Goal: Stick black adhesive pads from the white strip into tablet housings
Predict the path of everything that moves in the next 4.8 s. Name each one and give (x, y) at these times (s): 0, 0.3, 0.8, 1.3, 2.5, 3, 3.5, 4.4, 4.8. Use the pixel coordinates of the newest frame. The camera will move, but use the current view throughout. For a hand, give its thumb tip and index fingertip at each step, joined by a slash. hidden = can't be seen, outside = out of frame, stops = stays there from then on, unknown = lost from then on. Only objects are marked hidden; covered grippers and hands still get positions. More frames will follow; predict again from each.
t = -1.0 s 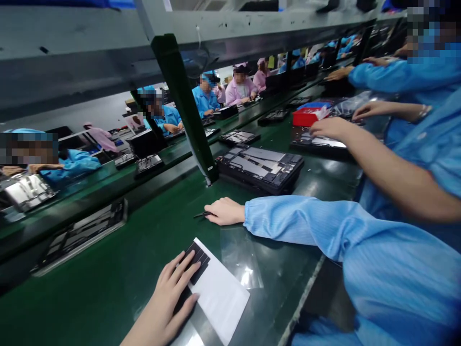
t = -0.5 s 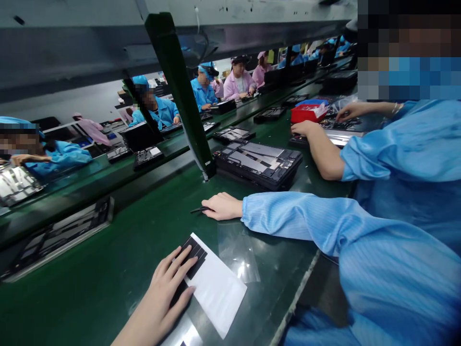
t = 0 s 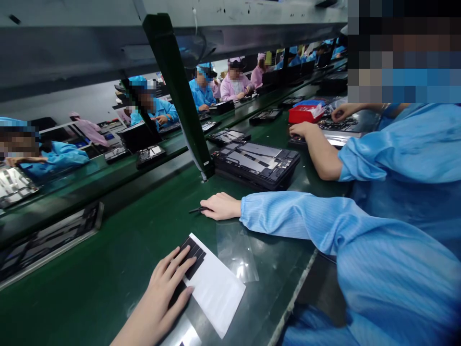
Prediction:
black tweezers: (199, 210) (199, 210) (200, 209) (201, 209) (203, 211) (211, 204) (211, 204) (211, 203) hidden
open black tablet housing: (230, 136) (230, 136) (230, 136) (230, 136) (230, 136) (230, 136) (230, 136) (230, 136) (175, 170)
left hand: (186, 287)/(195, 259) (188, 286)/(196, 259) (188, 286)/(196, 259) (191, 289)/(197, 260) (192, 292)/(197, 261) (192, 285)/(197, 259) (192, 284)/(196, 259) (188, 287)/(195, 269) (188, 288)/(194, 270)
right hand: (203, 212)/(205, 210) (203, 212)/(205, 210) (203, 212)/(206, 210) (204, 212)/(208, 211) (204, 213)/(211, 213) (210, 214)/(214, 208) unknown

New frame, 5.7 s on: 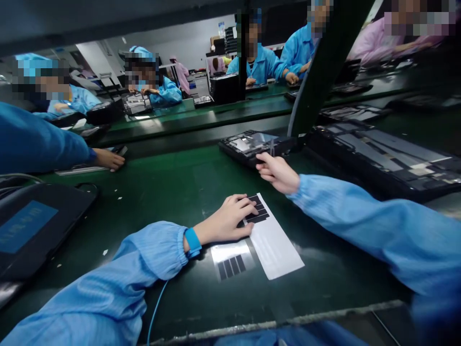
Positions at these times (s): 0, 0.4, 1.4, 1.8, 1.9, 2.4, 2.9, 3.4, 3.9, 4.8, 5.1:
black tweezers: hidden (363, 246) (281, 199) (316, 181) (315, 181) (308, 182) (311, 192) (310, 190) (292, 200) (257, 218) (289, 172)
open black tablet housing: (258, 147) (316, 201) (302, 205) stops
small black adhesive pad: hidden hidden (261, 221) (283, 203) (282, 202) (279, 199) (278, 202) (279, 202) hidden hidden hidden
black rectangular adhesive pad: (241, 263) (241, 263) (241, 263) (241, 263) (241, 263) (241, 263) (241, 263) (241, 263) (241, 263) (241, 257) (285, 203)
left hand: (253, 226)/(258, 218) (245, 224)/(250, 217) (255, 225)/(254, 222) (262, 216)/(266, 204) (265, 210)/(270, 197) (265, 215)/(273, 203) (264, 212)/(272, 207) (264, 212)/(272, 208) (272, 216)/(284, 217) (237, 248)/(234, 232) (257, 204)/(250, 202)
right hand: (258, 157)/(263, 163) (342, 261)/(356, 293) (270, 211)/(273, 213) (290, 183)/(303, 190) (288, 184)/(302, 191) (285, 187)/(295, 194) (286, 196)/(294, 202) (284, 195)/(292, 201) unknown

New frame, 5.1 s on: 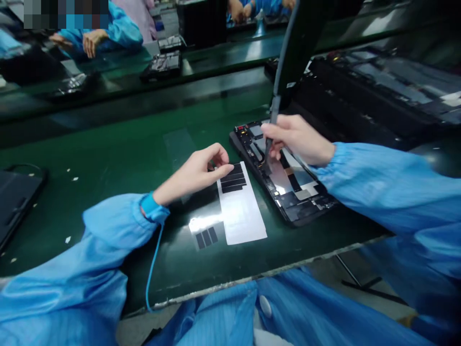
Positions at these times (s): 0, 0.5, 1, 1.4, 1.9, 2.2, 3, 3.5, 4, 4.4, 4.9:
black tweezers: (272, 130) (263, 129) (262, 128) (264, 125) (266, 124) (266, 128) (306, 116) (286, 123) (272, 140) (281, 151) (291, 146)
open black tablet housing: (284, 171) (284, 171) (284, 171) (284, 171) (284, 171) (284, 171) (294, 170) (296, 153) (155, 94) (142, 99) (90, 106)
black rectangular adhesive pad: (266, 167) (255, 161) (255, 162) hidden hidden hidden hidden hidden hidden hidden hidden
left hand: (234, 171)/(226, 170) (244, 183)/(243, 175) (244, 183)/(244, 187) (246, 181)/(252, 186) (250, 186)/(255, 183) (256, 191)/(262, 178) (256, 171)/(248, 179) (260, 116)/(241, 126) (137, 87)/(139, 90) (153, 103)/(162, 109) (246, 165)/(244, 169)
right hand: (259, 127)/(267, 136) (252, 130)/(262, 140) (251, 131)/(260, 140) (253, 128)/(262, 136) (254, 125)/(263, 134) (255, 125)/(262, 136) (293, 113)/(305, 125) (284, 127)/(293, 136) (273, 143)/(278, 146) (282, 156)/(290, 156) (292, 150)/(290, 137)

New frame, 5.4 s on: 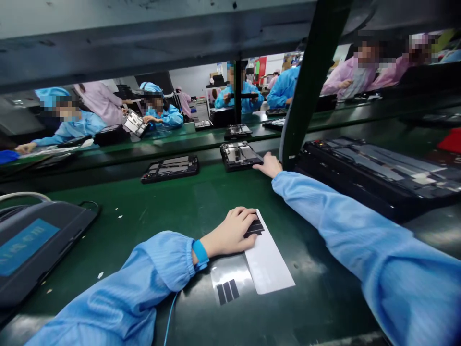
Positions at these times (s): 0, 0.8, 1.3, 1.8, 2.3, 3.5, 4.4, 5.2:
black tweezers: hidden hidden hidden (275, 213) (271, 212) (304, 216) hidden (245, 241)
open black tablet housing: (241, 155) (232, 151) (256, 179) (296, 226) stops
small black adhesive pad: hidden hidden hidden (257, 235) (262, 236) (277, 228) hidden hidden
black rectangular adhesive pad: (234, 289) (234, 289) (234, 289) (234, 289) (234, 289) (234, 289) (234, 289) (235, 277)
left hand: (256, 237)/(259, 222) (258, 236)/(259, 222) (253, 241)/(254, 226) (257, 240)/(257, 229) (256, 240)/(257, 227) (267, 247)/(264, 242) (254, 230)/(255, 233) (234, 268)/(231, 252)
right hand: (255, 165)/(264, 159) (247, 152)/(247, 154) unknown

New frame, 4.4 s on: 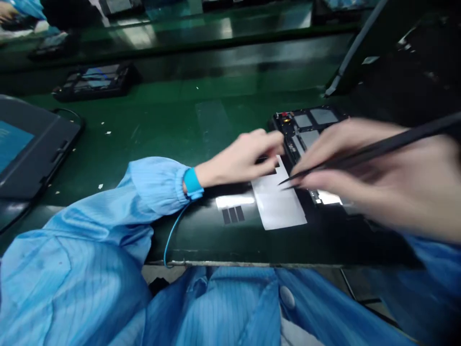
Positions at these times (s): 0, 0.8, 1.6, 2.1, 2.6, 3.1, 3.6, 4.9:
black tweezers: hidden (260, 174) (321, 116) (317, 117) (326, 110) (328, 110) (363, 103) (331, 120)
open black tablet housing: (324, 154) (324, 154) (324, 154) (324, 154) (324, 154) (324, 154) (345, 173) (166, 50)
black rectangular adhesive pad: (240, 213) (239, 207) (299, 158) (296, 159) (296, 158) hidden hidden hidden
left hand: (273, 162)/(273, 166) (238, 198)/(236, 183) (279, 164)/(277, 162) (275, 176)/(280, 183) (277, 178)/(284, 182) (284, 198)/(309, 185) (310, 137)/(273, 158) (267, 96)/(262, 98)

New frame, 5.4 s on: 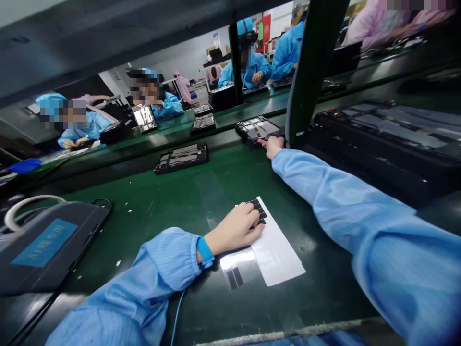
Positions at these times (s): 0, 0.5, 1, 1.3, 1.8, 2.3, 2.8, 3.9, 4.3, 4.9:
black tweezers: (314, 187) (342, 210) (392, 249) (377, 222) (275, 206) (281, 183) (289, 180) (302, 191) (249, 240) (254, 233)
open black tablet housing: (259, 131) (276, 157) (303, 201) (289, 204) stops
small black adhesive pad: hidden hidden hidden (260, 225) (261, 226) (270, 207) (268, 203) hidden hidden hidden
black rectangular adhesive pad: (238, 277) (238, 277) (238, 277) (238, 277) (238, 277) (238, 277) (238, 277) (238, 277) (238, 277) (236, 266)
left hand: (263, 227)/(255, 230) (263, 226)/(254, 229) (257, 226)/(250, 225) (259, 227)/(256, 222) (256, 227)/(255, 220) (257, 228)/(253, 221) (254, 214)/(255, 209) (254, 215)/(266, 213) (231, 257)/(231, 240) unknown

